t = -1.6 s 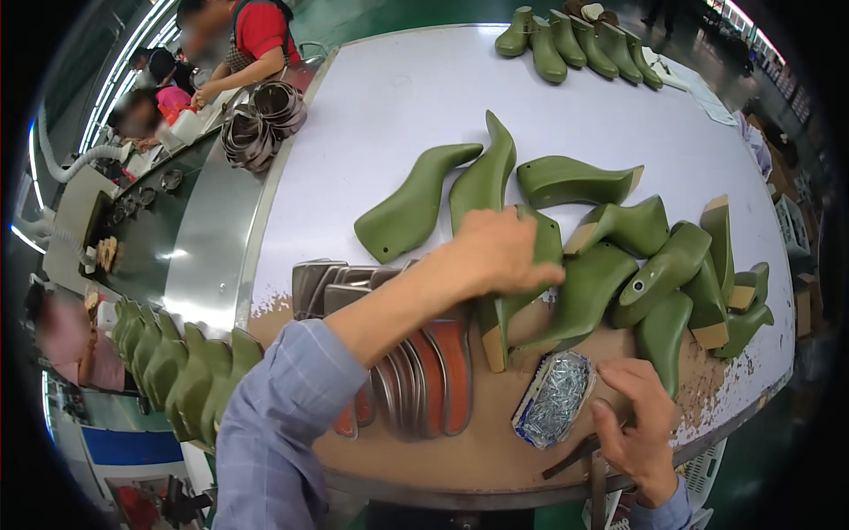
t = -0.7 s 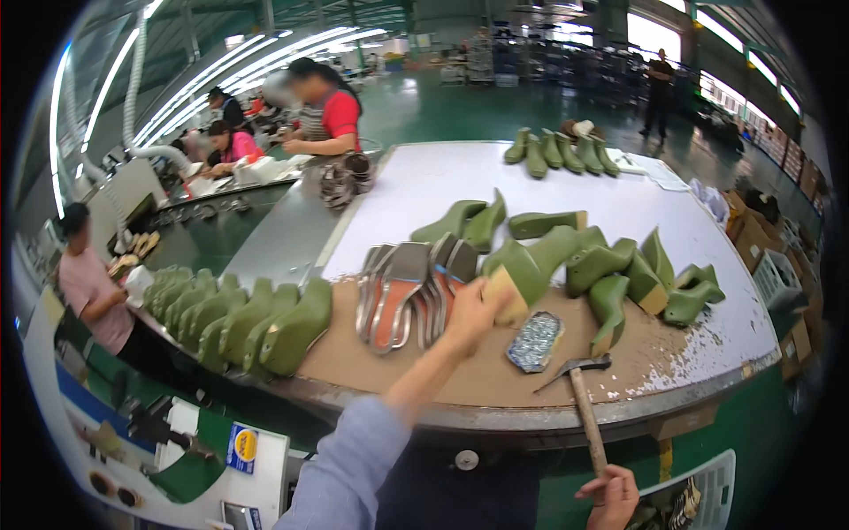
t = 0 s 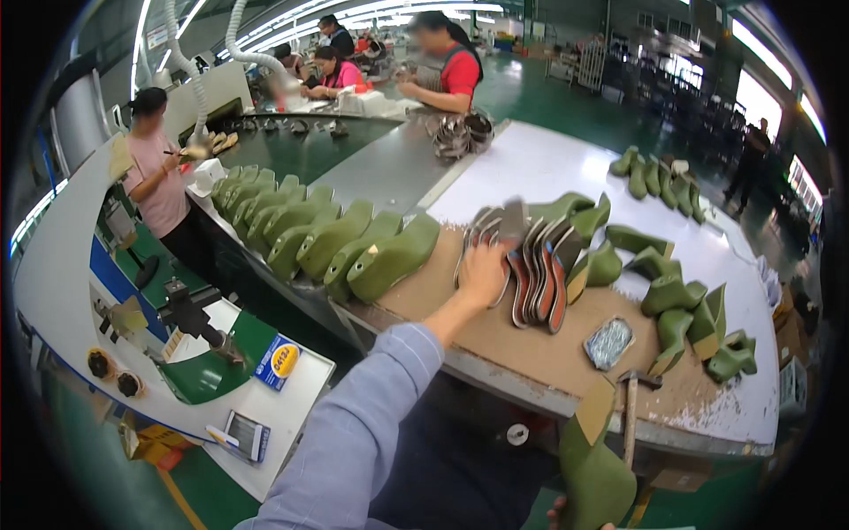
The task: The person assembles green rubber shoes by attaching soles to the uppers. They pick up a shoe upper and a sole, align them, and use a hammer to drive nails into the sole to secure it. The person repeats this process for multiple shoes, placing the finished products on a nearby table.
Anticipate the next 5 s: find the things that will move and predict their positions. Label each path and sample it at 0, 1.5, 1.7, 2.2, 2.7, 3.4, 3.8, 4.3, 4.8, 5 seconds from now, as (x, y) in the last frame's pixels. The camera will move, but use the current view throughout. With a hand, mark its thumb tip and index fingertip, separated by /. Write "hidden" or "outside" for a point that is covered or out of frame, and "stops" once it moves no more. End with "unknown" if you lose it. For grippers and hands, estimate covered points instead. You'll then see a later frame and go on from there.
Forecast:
wooden-handled hammer: (631, 408) (631, 408) (631, 408) (631, 408) (631, 408) (631, 408) (631, 408) (631, 408) (636, 408) (638, 438)
green shoe last: (593, 464) (471, 465) (490, 429) (480, 417) (480, 419) (478, 418) stops
orange and grey insole with yellow underside: (501, 245) (465, 433) (492, 401) (492, 396) (494, 404) (491, 403) (493, 402) (482, 403) stops
left hand: (498, 263)/(495, 248) (454, 430)/(460, 380) (451, 373)/(459, 341) (460, 362)/(482, 341) (583, 355)/(584, 350) (584, 353)/(585, 347) (592, 344)/(596, 338) (538, 392)/(543, 387) (541, 417)/(540, 413) (541, 424)/(538, 418)
right hand: (608, 527)/(592, 479) (478, 502)/(520, 466) (524, 459)/(553, 422) (515, 444)/(524, 405) (509, 442)/(521, 407) (507, 443)/(523, 407) (507, 442)/(522, 406) (505, 444)/(535, 404) (625, 457)/(643, 428) (619, 480)/(639, 456)

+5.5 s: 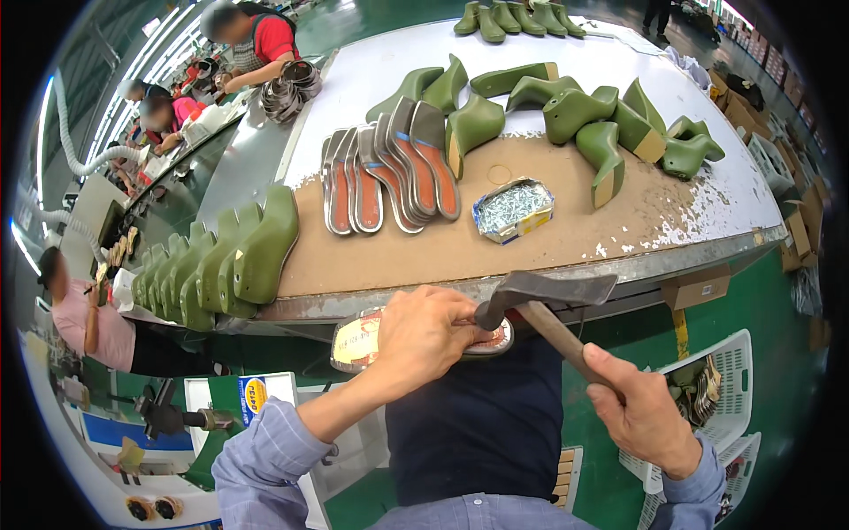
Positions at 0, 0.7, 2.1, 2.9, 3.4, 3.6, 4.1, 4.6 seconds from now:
wooden-handled hammer: (554, 329) (613, 322) (663, 255) (675, 246) stops
green shoe last: (422, 347) (421, 349) (432, 350) (294, 243) (292, 252) stops
green shoe last: (601, 159) (601, 159) (601, 159) (603, 148) (617, 185) (629, 192) (549, 332) (412, 345)
orange and grey insole with yellow underside: hidden hidden hidden (396, 163) (409, 164) (403, 162) (451, 305) (403, 328)
left hand: (490, 337)/(477, 323) (469, 359)/(457, 318) (479, 367)/(488, 306) (281, 273)/(252, 260) (415, 175)/(403, 174) (393, 158)/(388, 152) (463, 314)/(464, 279) (385, 332)/(455, 312)
right hand: (594, 400)/(597, 352) (621, 393)/(634, 342) (680, 295)/(675, 259) (616, 207)/(630, 158) (668, 178)/(663, 180) (693, 167)/(680, 169) (541, 222)/(534, 212) (447, 395)/(450, 315)

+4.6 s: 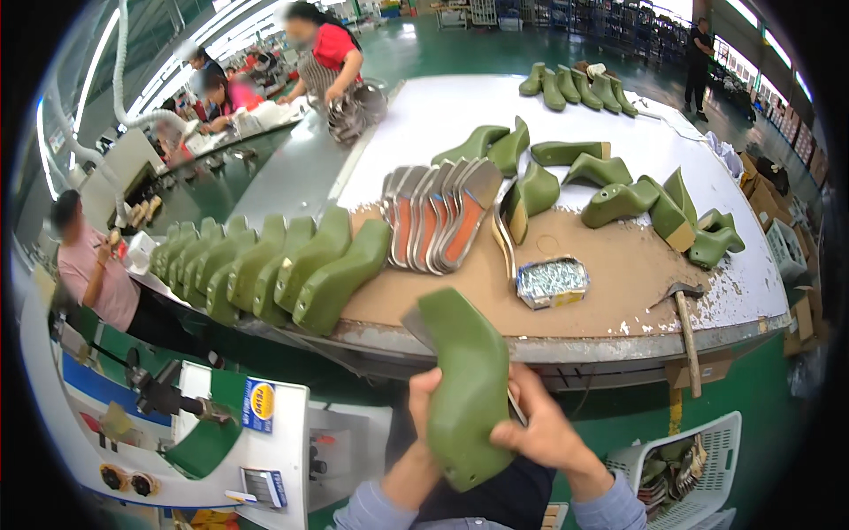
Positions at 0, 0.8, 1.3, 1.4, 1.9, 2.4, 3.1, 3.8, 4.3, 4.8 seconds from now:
wooden-handled hammer: (686, 331) (686, 331) (686, 331) (686, 331) (686, 331) (686, 331) (653, 373) (596, 410) (643, 407) (667, 412)
orange and grey insole with yellow underside: (458, 371) (460, 385) (466, 380) (464, 378) (445, 369) (470, 377) (472, 378) (466, 378) (472, 384) (467, 386)
left hand: (432, 371)/(498, 364) (420, 332)/(434, 308) (547, 274)/(544, 270) (549, 270)/(544, 267) (555, 349)/(554, 340) (512, 386)/(516, 380) (514, 391)/(515, 384) (510, 393)/(506, 383) (482, 415)/(496, 373) (481, 414)/(492, 372)
right hand: (487, 434)/(492, 365) (507, 397)/(503, 370) (499, 412)/(506, 369) (499, 411)/(504, 367) (499, 406)/(509, 366) (645, 355)/(673, 323) (649, 421)/(665, 385) (600, 461)/(611, 428) (616, 459)/(642, 424) (634, 469)/(675, 437)

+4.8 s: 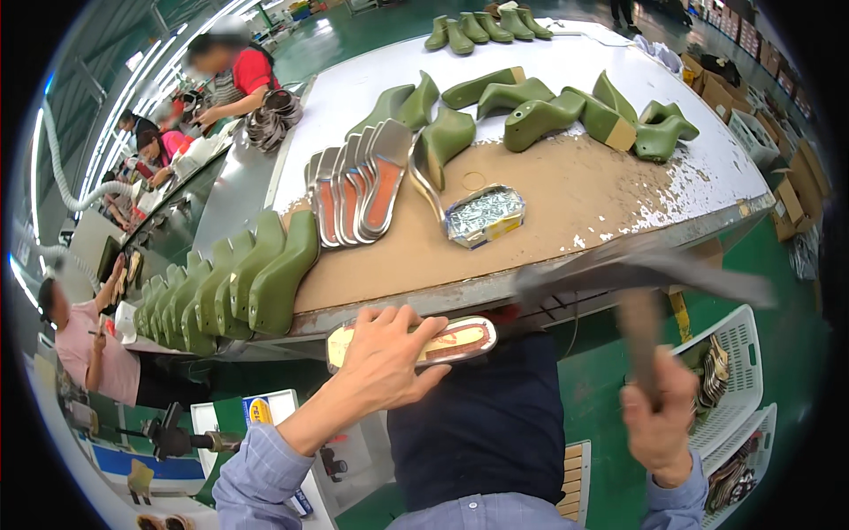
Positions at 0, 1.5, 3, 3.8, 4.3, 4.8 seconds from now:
wooden-handled hammer: (639, 325) (537, 356) (619, 234) stops
green shoe last: (411, 351) (416, 352) (330, 258) stops
green shoe last: (544, 121) (544, 121) (544, 121) (532, 142) (428, 238) (412, 345)
orange and grey insole with yellow underside: hidden hidden (326, 183) (353, 223) (429, 186) (410, 331)
orange and grey insole with yellow underside: hidden (316, 196) (314, 175) (315, 168) stops
left hand: (443, 370)/(441, 324) (450, 367)/(443, 323) (337, 197)/(324, 202) (360, 240)/(352, 227) (372, 257)/(391, 220) (349, 307)/(355, 276)
right hand: (626, 398)/(663, 352) (557, 394)/(548, 369) (530, 247)/(531, 224) (555, 156)/(546, 154) (472, 356)/(490, 280) (473, 358)/(464, 317)

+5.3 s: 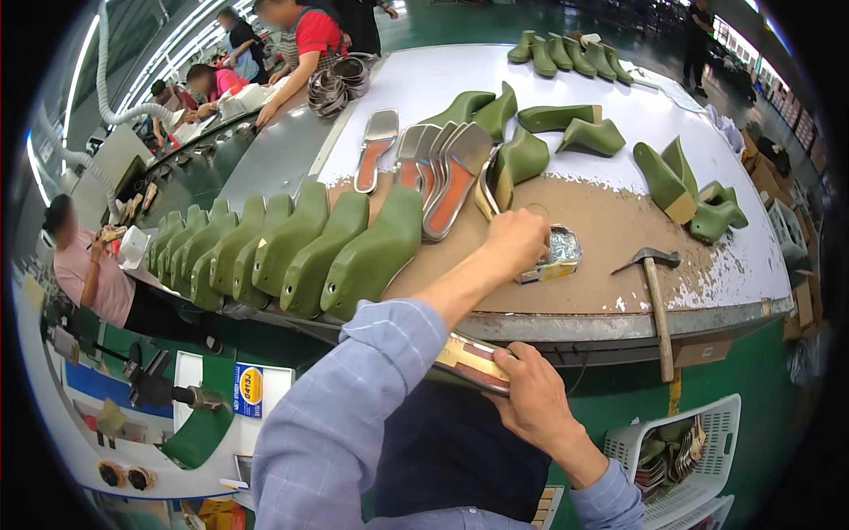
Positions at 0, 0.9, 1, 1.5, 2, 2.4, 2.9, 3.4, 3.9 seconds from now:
wooden-handled hammer: (657, 305) (657, 305) (657, 305) (660, 320) (633, 411) (621, 374) (635, 377) (802, 365) (748, 370)
green shoe last: (464, 371) (437, 364) stops
orange and grey insole with yellow underside: (467, 358) (435, 354) stops
left hand: (541, 251)/(538, 246) (491, 356)/(492, 356) (501, 359)/(499, 357) (498, 370)/(502, 362) (494, 375)/(497, 369) (473, 384)/(477, 337) (476, 386)/(471, 344) (482, 383)/(473, 341) (484, 385)/(473, 341)
right hand: (491, 392)/(499, 353) (498, 399)/(516, 346) (577, 350)/(610, 307) (649, 367)/(664, 334) (605, 466)/(625, 440) (619, 446)/(631, 397) (626, 446)/(650, 406) (723, 470)/(741, 413) (678, 446)/(722, 409)

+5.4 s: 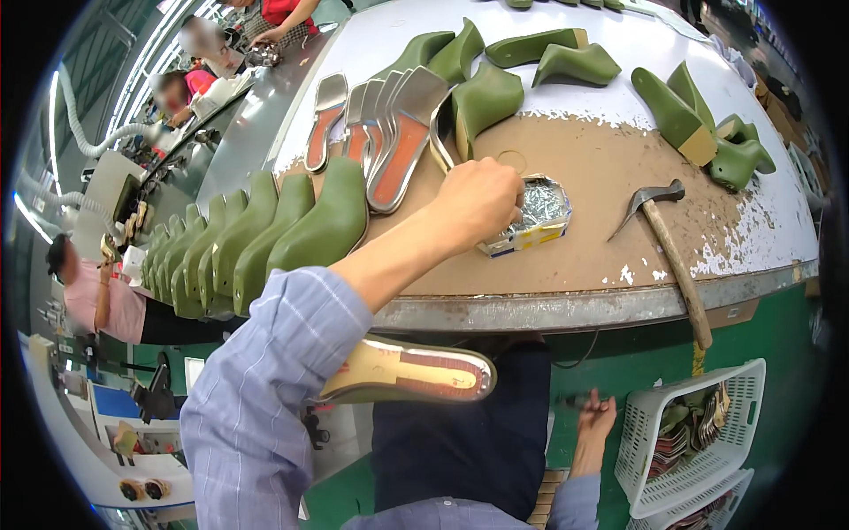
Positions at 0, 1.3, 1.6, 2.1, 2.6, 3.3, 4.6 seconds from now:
green shoe last: (405, 384) (404, 363) (403, 358) (394, 365) (399, 363) (398, 361) (396, 369)
orange and grey insole with yellow underside: (405, 370) (404, 351) (403, 348) (394, 356) (398, 354) (398, 351) (396, 360)
black metal pincers: (578, 401) (473, 338) (550, 339) (558, 413) (459, 341) (478, 347) hidden
left hand: (512, 215)/(505, 204) (429, 333)/(424, 328) (432, 339)/(430, 327) (425, 347)/(418, 335) (423, 332)/(419, 320) (422, 329)/(416, 319) (448, 371)/(451, 363)
right hand: (609, 393)/(598, 388) (463, 353)/(461, 295) (577, 303)/(588, 290) (604, 411)/(638, 354) (448, 356)/(445, 296) (465, 351)/(482, 297) (583, 336)/(575, 328)

